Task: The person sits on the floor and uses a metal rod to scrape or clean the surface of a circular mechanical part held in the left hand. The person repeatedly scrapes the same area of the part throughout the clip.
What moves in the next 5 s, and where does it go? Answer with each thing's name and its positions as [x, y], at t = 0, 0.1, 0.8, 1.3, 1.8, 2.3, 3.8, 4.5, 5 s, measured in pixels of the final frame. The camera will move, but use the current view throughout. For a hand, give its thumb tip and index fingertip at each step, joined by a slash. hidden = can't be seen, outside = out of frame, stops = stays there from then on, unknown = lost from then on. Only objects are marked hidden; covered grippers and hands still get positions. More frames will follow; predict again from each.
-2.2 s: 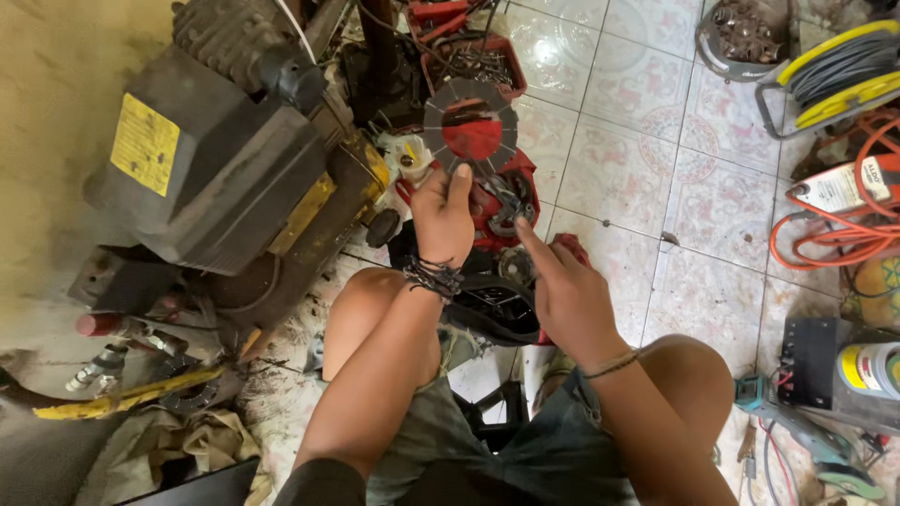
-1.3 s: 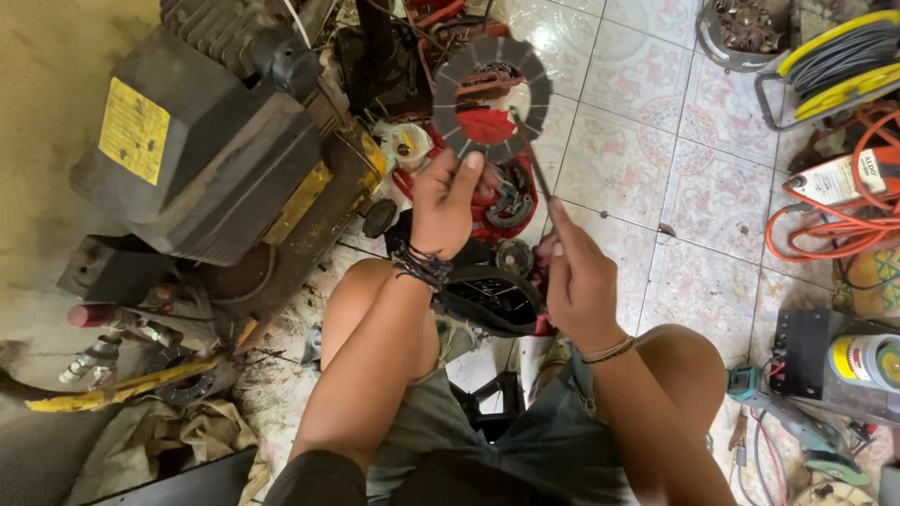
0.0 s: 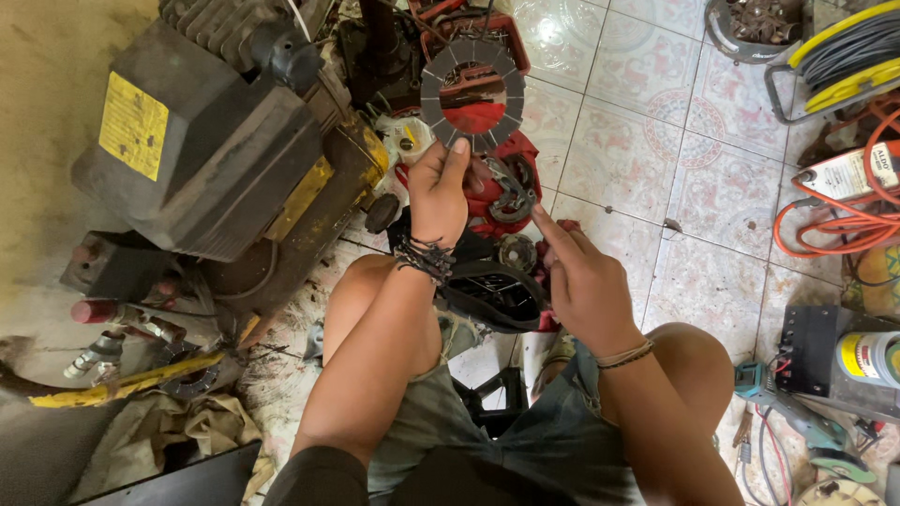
thin metal hacksaw blade: [527, 197] [527, 197] [526, 203] [521, 199] [520, 198] [570, 179] [531, 198] stops
left hand: [461, 143]/[484, 155] [459, 141]/[482, 153] [459, 150]/[477, 172] [457, 143]/[478, 166] [457, 147]/[475, 167] [466, 143]/[485, 161] [459, 146]/[479, 154] [467, 146]/[486, 164] [448, 142]/[468, 159]
right hand: [566, 257]/[536, 209] [563, 258]/[533, 211] [566, 263]/[534, 217] [556, 261]/[526, 214] [553, 260]/[522, 211] [588, 244]/[580, 193] [570, 255]/[541, 211] [568, 256]/[536, 212] [565, 259]/[532, 212]

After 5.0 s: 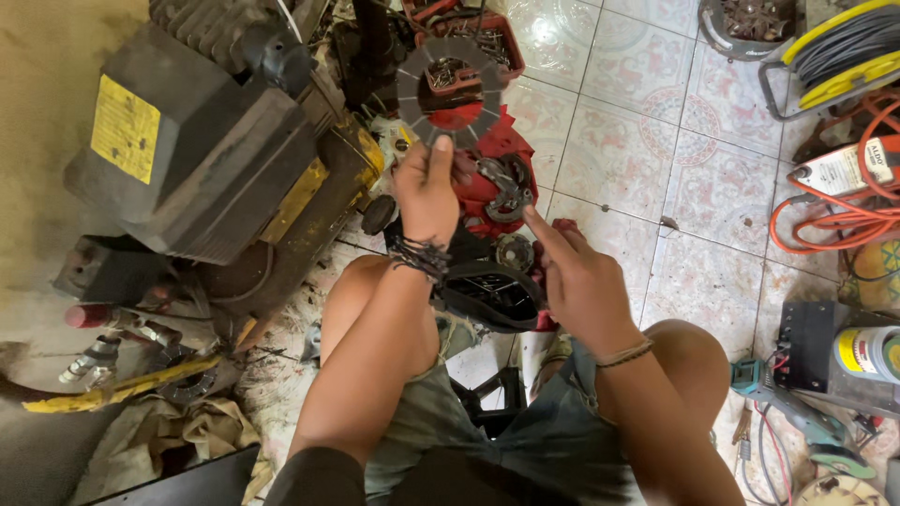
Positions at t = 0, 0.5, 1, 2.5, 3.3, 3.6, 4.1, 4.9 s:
dark clutch friction ring: [449, 93] [481, 89] [504, 101] [500, 110] [478, 108] [480, 107] [466, 88] [499, 99]
thin metal hacksaw blade: [520, 200] [550, 189] [546, 186] [529, 191] [521, 195] [521, 193] [560, 180] [538, 185]
left hand: [440, 142]/[461, 158] [465, 146]/[486, 157] [474, 157]/[498, 159] [485, 157]/[503, 185] [464, 154]/[479, 178] [469, 151]/[483, 174] [454, 133]/[478, 155] [479, 152]/[502, 168]
right hand: [559, 257]/[525, 211] [576, 246]/[560, 201] [570, 247]/[554, 197] [556, 250]/[534, 202] [550, 257]/[522, 209] [552, 255]/[523, 206] [584, 241]/[569, 192] [562, 245]/[548, 197]

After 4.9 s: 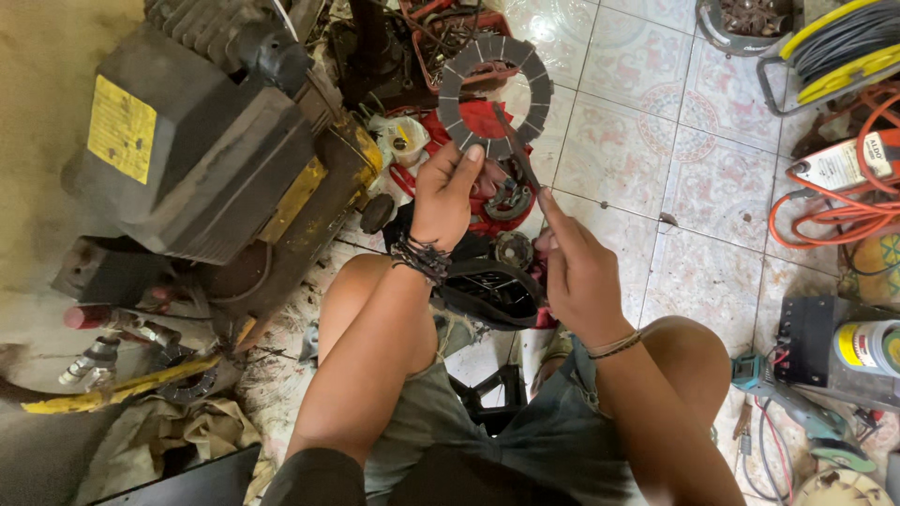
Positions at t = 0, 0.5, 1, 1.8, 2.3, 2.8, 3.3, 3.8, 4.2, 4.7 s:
dark clutch friction ring: [495, 96] [471, 91] [455, 89] [453, 92] [435, 79] [452, 78] [453, 82] [459, 83] [466, 91] [452, 82]
thin metal hacksaw blade: [534, 181] [521, 190] [517, 196] [518, 197] [525, 197] [520, 196] [517, 198] [516, 196] [519, 196] [558, 171]
left hand: [475, 149]/[499, 165] [459, 140]/[481, 162] [447, 135]/[472, 156] [443, 147]/[462, 169] [423, 138]/[448, 146] [441, 134]/[466, 144] [441, 136]/[464, 142] [445, 139]/[469, 141] [453, 144]/[475, 165] [436, 133]/[458, 153]
right hand: [560, 241]/[544, 193] [556, 250]/[527, 202] [553, 252]/[523, 206] [557, 253]/[524, 207] [562, 257]/[532, 211] [560, 249]/[528, 205] [557, 251]/[523, 205] [556, 250]/[522, 205] [557, 252]/[525, 208] [573, 233]/[567, 184]

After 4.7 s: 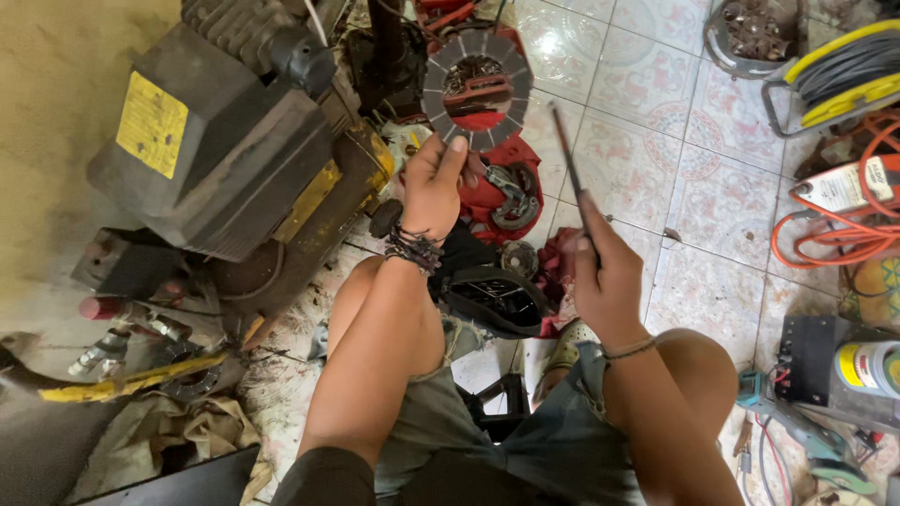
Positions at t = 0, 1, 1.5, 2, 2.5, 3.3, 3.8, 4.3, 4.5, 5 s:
dark clutch friction ring: [477, 91] [543, 162] [540, 160] [538, 137] [548, 102] [574, 85] [561, 72] [556, 66] [560, 68] [565, 71]
thin metal hacksaw blade: [575, 181] [594, 177] [587, 177] [601, 152] [571, 137] stops
left hand: [458, 139]/[479, 160] [501, 177]/[512, 195] [513, 190]/[518, 211] [514, 167]/[513, 185] [524, 135]/[531, 167] [540, 127]/[543, 158] [521, 118]/[537, 142] [525, 117]/[537, 135] [527, 118]/[540, 139] [528, 120]/[540, 147]
right hand: [588, 241]/[584, 194] [574, 191]/[615, 155] [568, 186]/[606, 152] [583, 186]/[619, 145] [582, 193]/[580, 148] [593, 191]/[585, 142] stops

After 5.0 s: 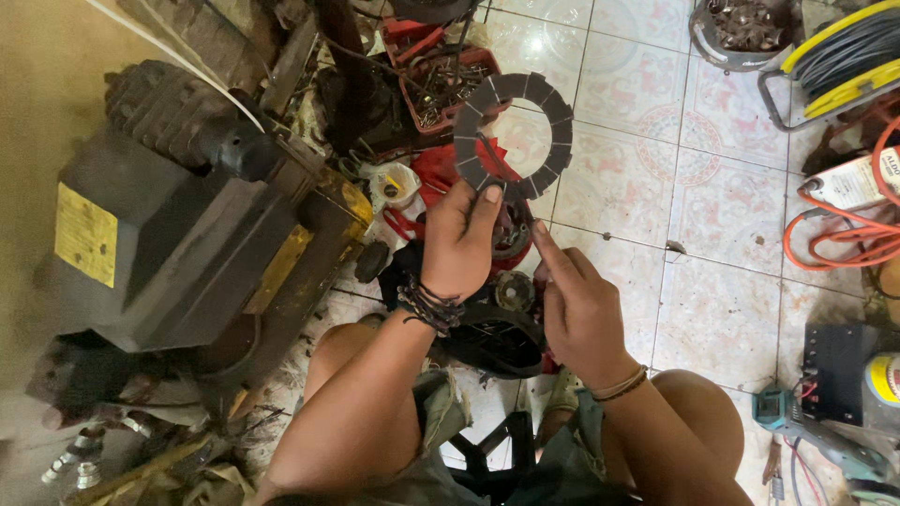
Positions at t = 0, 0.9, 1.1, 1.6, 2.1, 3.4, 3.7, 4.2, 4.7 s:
dark clutch friction ring: [513, 136] [510, 136] [511, 135] [507, 136] [509, 138] [514, 144] [507, 141] [501, 138] [489, 131]
left hand: [479, 192]/[496, 220] [474, 194]/[493, 221] [474, 196]/[493, 219] [473, 195]/[492, 223] [479, 196]/[490, 220] [485, 200]/[497, 230] [482, 195]/[492, 227] [473, 195]/[488, 227] [460, 187]/[480, 210]

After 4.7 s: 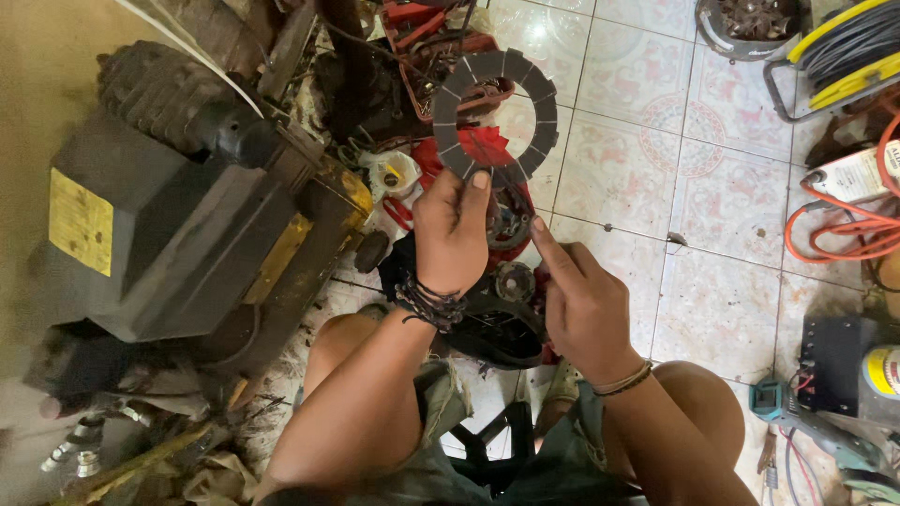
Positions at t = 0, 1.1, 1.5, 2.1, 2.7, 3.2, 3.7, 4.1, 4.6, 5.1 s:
dark clutch friction ring: [495, 118] [491, 115] [510, 124] [507, 127] [518, 136] [485, 117] [505, 129] [511, 132] [479, 115] [488, 120]
left hand: [465, 177]/[485, 200] [464, 176]/[488, 189] [478, 183]/[495, 204] [477, 179]/[491, 212] [490, 191]/[503, 212] [460, 176]/[480, 195] [481, 184]/[494, 207] [479, 186]/[497, 213] [454, 174]/[473, 200] [463, 177]/[478, 197]

